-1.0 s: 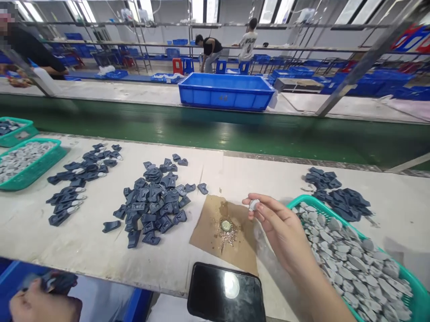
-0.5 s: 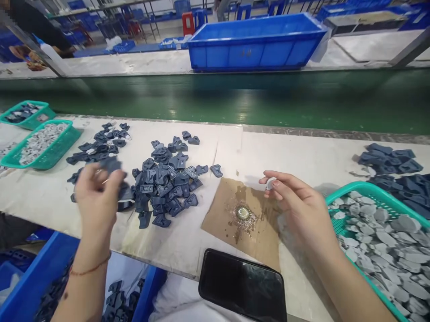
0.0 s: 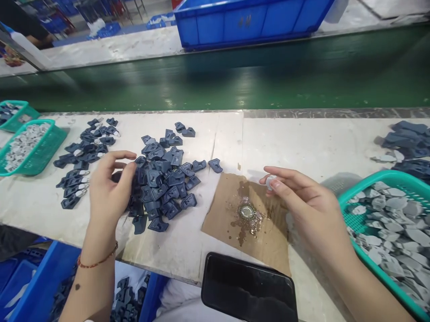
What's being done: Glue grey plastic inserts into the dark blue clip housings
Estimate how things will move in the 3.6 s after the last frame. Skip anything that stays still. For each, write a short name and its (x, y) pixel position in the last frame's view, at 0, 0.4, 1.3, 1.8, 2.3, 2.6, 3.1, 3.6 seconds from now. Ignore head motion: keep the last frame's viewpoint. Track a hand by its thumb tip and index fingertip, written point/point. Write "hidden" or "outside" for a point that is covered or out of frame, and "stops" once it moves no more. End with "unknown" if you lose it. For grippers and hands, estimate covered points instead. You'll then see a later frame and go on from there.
small grey plastic insert: (271, 182) (272, 178) (267, 187) (260, 185) (251, 204) (246, 212) hidden hidden
dark blue clip housing: hidden (152, 226) (192, 220) (210, 217) (216, 224) (216, 221) (214, 219) (219, 225)
left hand: (135, 164)/(136, 159) (155, 210)/(151, 198) (214, 220)/(228, 204) (214, 223)/(218, 204) (221, 227)/(211, 223) (222, 227)/(217, 212) (221, 225)/(217, 208) (227, 230)/(217, 221)
right hand: (268, 178)/(263, 172) (267, 178)/(264, 171) (264, 180)/(269, 186) (257, 184)/(253, 181) (246, 199)/(251, 206) (243, 203)/(253, 216) (242, 209)/(258, 227) (240, 211)/(258, 228)

